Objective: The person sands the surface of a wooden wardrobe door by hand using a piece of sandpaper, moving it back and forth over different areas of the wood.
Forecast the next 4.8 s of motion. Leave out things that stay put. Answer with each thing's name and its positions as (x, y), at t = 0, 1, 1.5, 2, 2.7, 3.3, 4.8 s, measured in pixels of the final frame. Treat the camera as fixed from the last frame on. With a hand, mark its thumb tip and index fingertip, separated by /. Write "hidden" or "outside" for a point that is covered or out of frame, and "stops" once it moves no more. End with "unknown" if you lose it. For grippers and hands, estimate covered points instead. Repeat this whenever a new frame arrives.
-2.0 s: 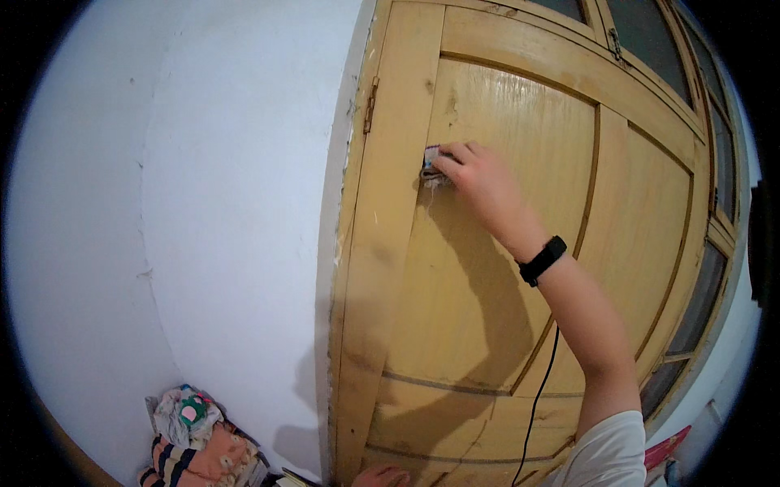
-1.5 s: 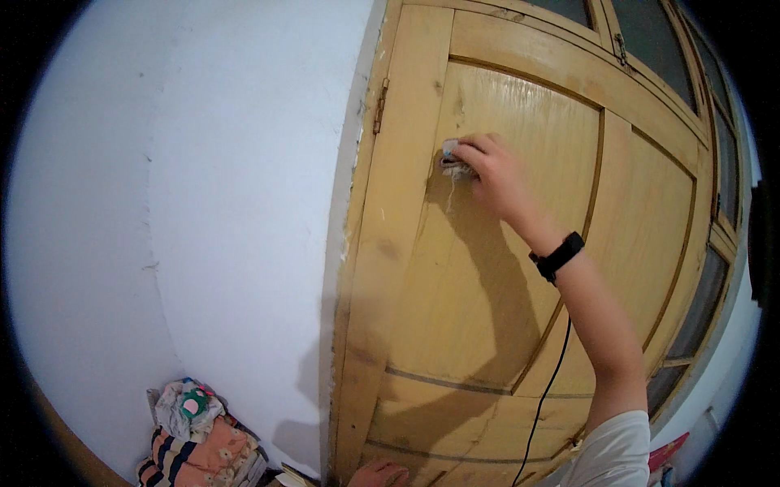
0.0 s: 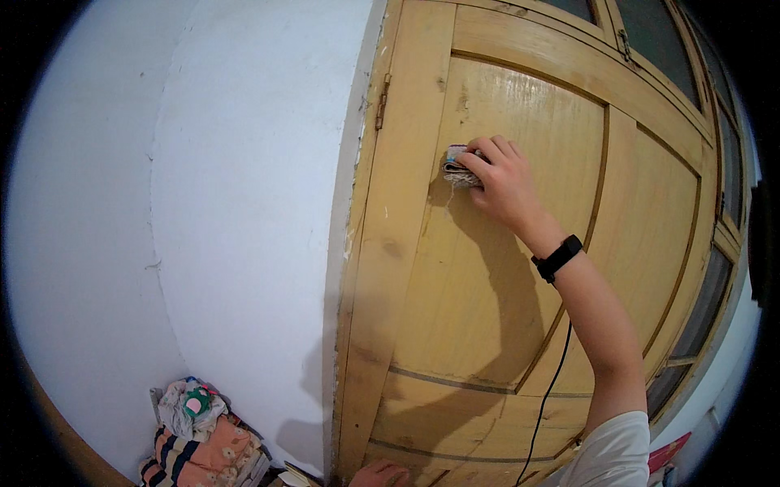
folded grey cloth-like sanding pad: (459, 167) (459, 160) (441, 226) (443, 215) (450, 226) (430, 287) (426, 308)
right hand: (478, 184)/(461, 160) (480, 174)/(461, 153) (459, 242)/(443, 220) (461, 233)/(446, 209) (462, 248)/(447, 222) (445, 306)/(427, 286) (438, 325)/(425, 307)

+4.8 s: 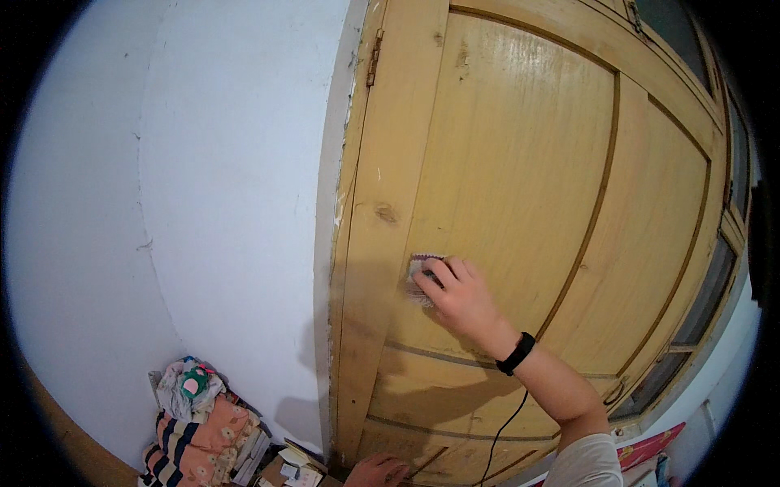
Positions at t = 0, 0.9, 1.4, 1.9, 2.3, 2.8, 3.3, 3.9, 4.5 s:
folded grey cloth-like sanding pad: (424, 279) (424, 301) (430, 284) (407, 323) (421, 300) (408, 338) (405, 350) (348, 350) (404, 361)
left hand: (405, 472)/(403, 464) (404, 474)/(405, 466) (402, 476)/(401, 467) (402, 475)/(401, 468) (403, 476)/(401, 469) (402, 477)/(400, 470) (396, 475)/(394, 468) (367, 470)/(363, 464) (378, 467)/(374, 462)
right hand: (437, 297)/(423, 277) (437, 318)/(421, 300) (444, 304)/(431, 280) (423, 333)/(408, 317) (434, 315)/(421, 296) (422, 353)/(406, 337) (404, 367)/(408, 344) (349, 362)/(359, 347) (401, 374)/(412, 362)

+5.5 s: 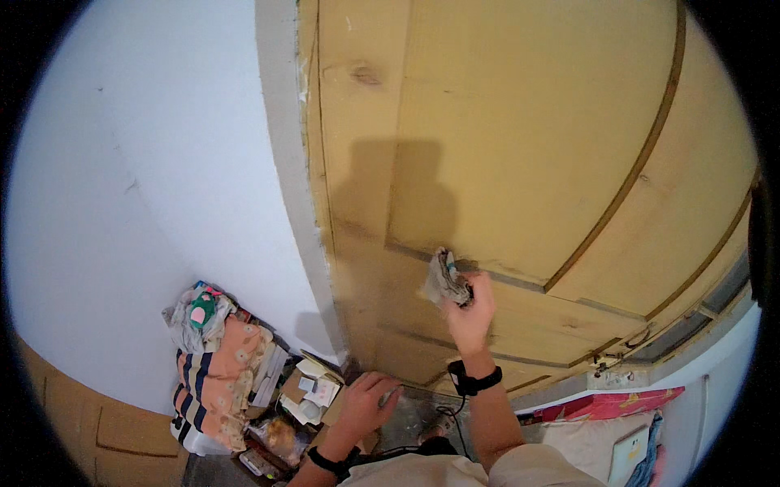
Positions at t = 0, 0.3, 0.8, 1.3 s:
folded grey cloth-like sanding pad: (446, 279) (476, 289) (443, 286) (506, 297)
left hand: (398, 392)/(396, 384) (404, 389)/(401, 382) (401, 393)/(399, 385) (416, 389)/(416, 379)
right hand: (447, 295)/(459, 278) (474, 300)/(489, 290) (445, 299)/(455, 282) (508, 309)/(520, 295)

